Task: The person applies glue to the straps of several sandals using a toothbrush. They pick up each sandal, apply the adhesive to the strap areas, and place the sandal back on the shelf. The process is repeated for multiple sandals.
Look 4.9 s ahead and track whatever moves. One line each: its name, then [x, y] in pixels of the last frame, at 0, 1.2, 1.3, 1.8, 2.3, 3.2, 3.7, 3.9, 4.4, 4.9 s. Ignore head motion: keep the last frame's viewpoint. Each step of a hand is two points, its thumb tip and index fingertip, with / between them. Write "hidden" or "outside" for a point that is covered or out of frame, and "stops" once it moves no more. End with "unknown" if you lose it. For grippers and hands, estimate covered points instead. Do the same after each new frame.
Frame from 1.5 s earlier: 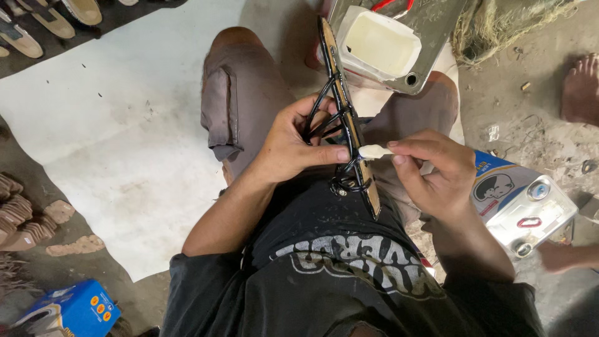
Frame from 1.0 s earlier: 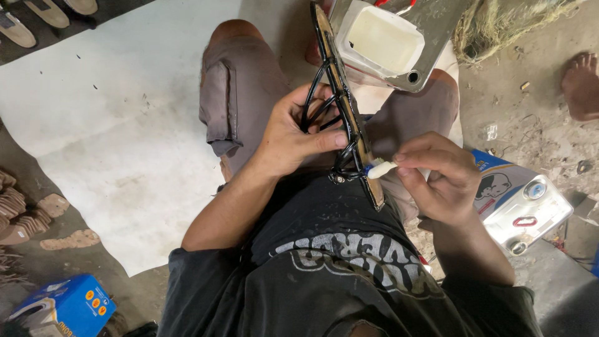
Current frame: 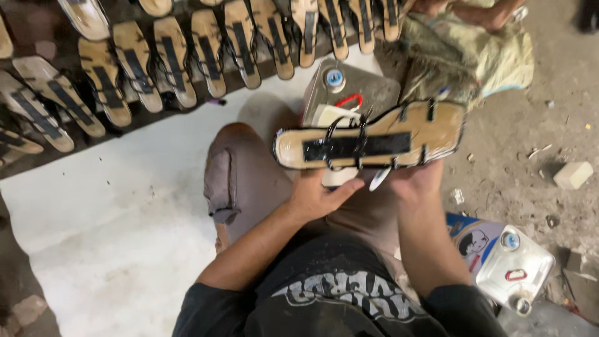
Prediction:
black strappy sandal with tan underside: [370, 142] outside outside outside outside stops
blue and white toothbrush: [382, 176] [467, 145] [466, 160] [473, 195] [439, 184] [449, 139] [486, 101] [551, 24] hidden hidden
left hand: [362, 182]/[353, 160] outside outside outside [285, 109]/[268, 81] [417, 252]/[449, 183] [344, 186]/[355, 167] [306, 126]/[304, 90] [293, 110]/[294, 103] [304, 120]/[295, 114]
right hand: [434, 131]/[410, 118] [446, 139]/[460, 137] [447, 153]/[460, 152] [459, 185]/[468, 187] [418, 189]/[418, 189] [429, 130]/[441, 124] [444, 96]/[470, 97] [510, 14]/[528, 16] outside outside

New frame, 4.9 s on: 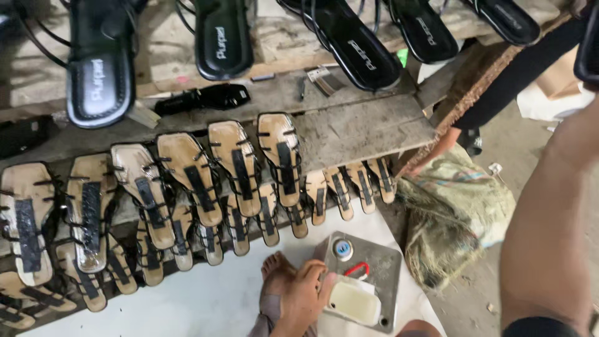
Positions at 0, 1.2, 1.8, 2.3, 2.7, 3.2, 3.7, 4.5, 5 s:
blue and white toothbrush: hidden outside outside [398, 325] [387, 315] [384, 313] [380, 315] [397, 313] [407, 312]
black strappy sandal with tan underside: [589, 51] [327, 298] [333, 299] [327, 304] [336, 315] [340, 322] [338, 322] [355, 301] [351, 297]
left hand: [332, 276]/[323, 268] [309, 271]/[293, 256] [315, 272]/[302, 257] [329, 287]/[308, 259] [341, 300]/[320, 266] [348, 312]/[324, 269] [350, 316]/[329, 271] [356, 302]/[329, 264] [342, 289]/[321, 260]
right hand: [598, 85]/outside outside outside [392, 329]/[397, 321] [385, 325]/[385, 313] [384, 322]/[384, 313] [380, 325]/[380, 314] [378, 317]/[383, 312] [391, 327]/[394, 310]

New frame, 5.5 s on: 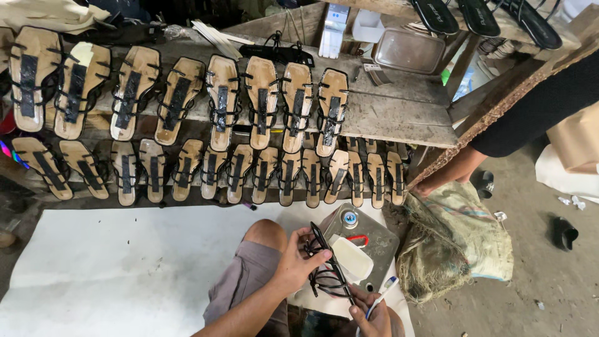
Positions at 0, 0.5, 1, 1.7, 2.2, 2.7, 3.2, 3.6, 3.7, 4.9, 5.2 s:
blue and white toothbrush: [378, 300] [395, 304] [391, 303] [364, 304] [366, 302] [363, 301] [365, 301] [365, 299] [366, 298] [361, 299] [355, 293]
black strappy sandal with tan underside: [333, 266] [333, 274] [334, 276] [337, 277] [337, 281] [340, 276] [340, 275] [341, 272] [341, 271] [339, 275] [338, 268]
left hand: [327, 252]/[314, 230] [336, 261]/[324, 235] [340, 267]/[329, 238] [343, 269]/[332, 240] [344, 275]/[333, 243] [342, 267]/[333, 240] [343, 266]/[333, 239] [343, 265]/[336, 239] [343, 265]/[336, 239] [347, 270]/[335, 240] [344, 262]/[333, 232]
right hand: [354, 304]/[367, 298] [387, 294]/[380, 294] [381, 295]/[372, 296] [339, 317]/[356, 304] [341, 316]/[357, 308] [339, 315]/[355, 307] [339, 312]/[356, 304] [339, 309]/[354, 296] [338, 309]/[351, 291] [334, 311]/[346, 283] [331, 310]/[341, 294]

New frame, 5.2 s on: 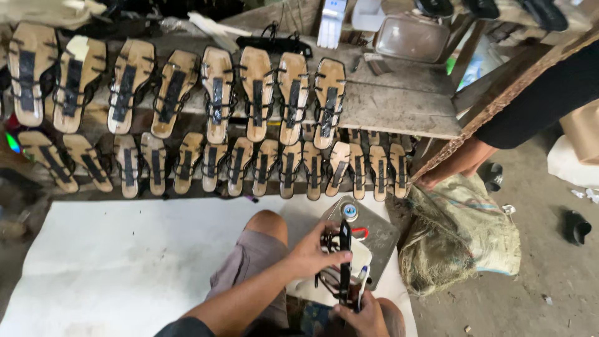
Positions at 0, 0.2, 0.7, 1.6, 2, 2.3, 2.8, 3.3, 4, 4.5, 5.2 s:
blue and white toothbrush: [361, 289] [362, 289] [376, 266] [383, 276] [373, 294] [378, 290] [381, 296] [376, 290] [378, 298] [378, 292] [382, 293]
black strappy sandal with tan underside: [343, 263] [338, 258] [325, 258] [325, 253] [343, 252] [345, 252] [351, 257] [356, 271] [355, 269] [357, 272] [353, 279]
left hand: [348, 255]/[338, 226] [341, 251]/[332, 220] [325, 267]/[312, 235] [332, 280]/[319, 242] [341, 290]/[341, 277] [343, 291]/[348, 281] [348, 300]/[349, 279] [349, 311]/[351, 274] [352, 310]/[352, 254] [355, 312]/[354, 254] [345, 293]/[341, 250]
right hand: [336, 305]/[347, 290] [338, 308]/[349, 298] [380, 272]/[382, 267] [388, 280]/[384, 273] [372, 294]/[372, 286] [379, 290]/[382, 285] [377, 295]/[380, 291] [374, 291]/[376, 286] [378, 297]/[381, 293] [376, 294]/[381, 289] [383, 292]/[384, 286]

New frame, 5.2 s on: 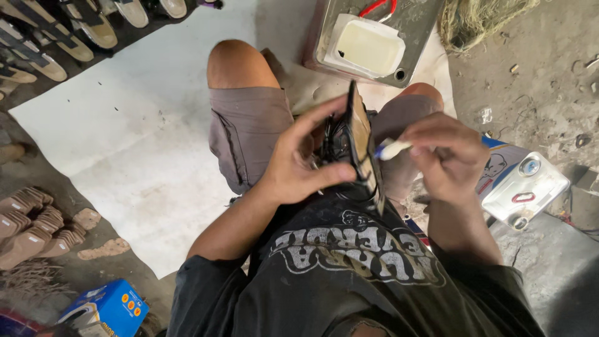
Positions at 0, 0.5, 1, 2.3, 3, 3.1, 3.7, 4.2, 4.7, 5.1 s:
blue and white toothbrush: [412, 144] [418, 56] [406, 119] [402, 131] [392, 116] [398, 100] [422, 63] [402, 136] [396, 141] [396, 141]
black strappy sandal with tan underside: [363, 147] [331, 142] [356, 151] [357, 150] [346, 170] [346, 172] [340, 150] [353, 145] [358, 151] [355, 151]
left hand: [351, 175]/[340, 101] [292, 94]/[336, 101] [339, 135]/[341, 84] [346, 134]/[341, 82] [316, 136]/[342, 92] [310, 136]/[341, 99] [310, 115]/[326, 79] [336, 137]/[329, 80] [343, 140]/[337, 77] [342, 138]/[334, 75]
right hand: [414, 142]/[416, 134] [407, 54]/[401, 52] [404, 121]/[404, 111] [402, 130]/[404, 127] [393, 119]/[394, 112] [394, 117]/[396, 111] [404, 60]/[398, 55] [398, 137]/[398, 129] [394, 144]/[396, 140] [398, 143]/[398, 136]

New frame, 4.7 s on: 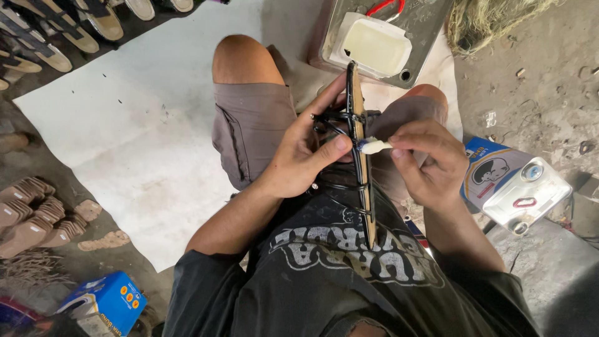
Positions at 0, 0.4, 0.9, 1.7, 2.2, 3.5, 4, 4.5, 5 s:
blue and white toothbrush: [397, 144] [396, 144] [397, 139] [417, 86] [410, 95] [393, 137] [391, 150] [396, 144] [396, 159]
black strappy sandal with tan underside: [359, 153] [356, 152] [357, 166] [351, 174] [345, 152] [352, 141] [345, 125] [344, 122] [341, 116]
left hand: [345, 141]/[340, 80] [343, 139]/[336, 78] [337, 156]/[339, 93] [315, 182]/[357, 118] [323, 163]/[341, 98] [344, 173]/[339, 91] [340, 152]/[316, 77] [339, 150]/[315, 72] [336, 141]/[303, 65]
right hand: [395, 146]/[397, 142] [399, 146]/[399, 139] [393, 145]/[395, 141] [415, 86]/[416, 71] [408, 92]/[407, 80] [387, 138]/[392, 132] [387, 152]/[392, 147] [396, 148]/[400, 141] [393, 160]/[397, 155]

